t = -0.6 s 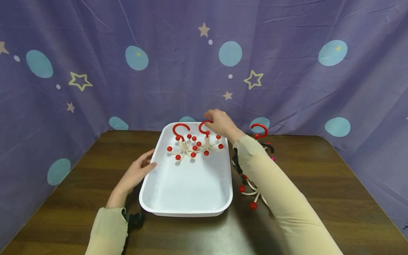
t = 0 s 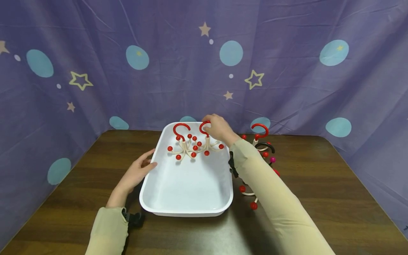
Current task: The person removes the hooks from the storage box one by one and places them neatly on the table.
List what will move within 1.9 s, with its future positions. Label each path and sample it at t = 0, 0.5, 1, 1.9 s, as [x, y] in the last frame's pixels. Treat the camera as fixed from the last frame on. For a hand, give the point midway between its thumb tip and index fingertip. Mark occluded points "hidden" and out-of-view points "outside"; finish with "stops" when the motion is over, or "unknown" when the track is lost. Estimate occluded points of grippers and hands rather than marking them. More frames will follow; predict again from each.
red and cream multi-prong hook: [208, 142] [208, 143] [209, 142] [214, 132]
right hand: [198, 124] [200, 127] [201, 125] [206, 113]

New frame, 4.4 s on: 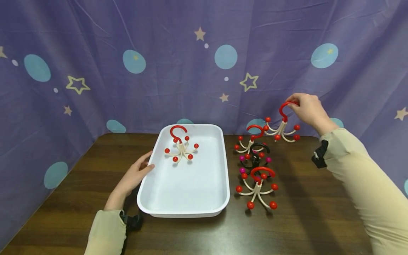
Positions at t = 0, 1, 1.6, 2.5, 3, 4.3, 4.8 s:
red and cream multi-prong hook: [282, 126] [282, 139] [280, 142] stops
right hand: [282, 103] [283, 118] [280, 124] [275, 115] [261, 102] [200, 110] [183, 118]

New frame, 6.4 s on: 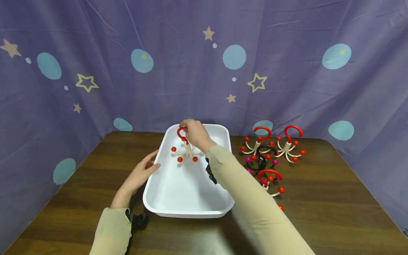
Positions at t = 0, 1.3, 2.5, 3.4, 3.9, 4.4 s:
red and cream multi-prong hook: [187, 147] [199, 138] [228, 134] [259, 131] [275, 132] [290, 139]
right hand: [178, 128] [189, 117] [219, 107] [257, 102] [277, 102] [294, 110]

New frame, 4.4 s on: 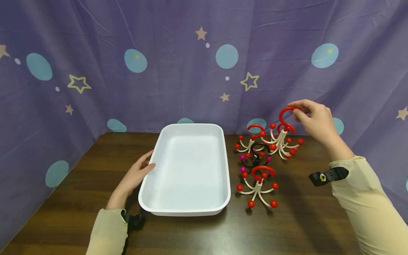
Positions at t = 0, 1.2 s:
red and cream multi-prong hook: [282, 136] [291, 158]
right hand: [285, 107] [291, 134]

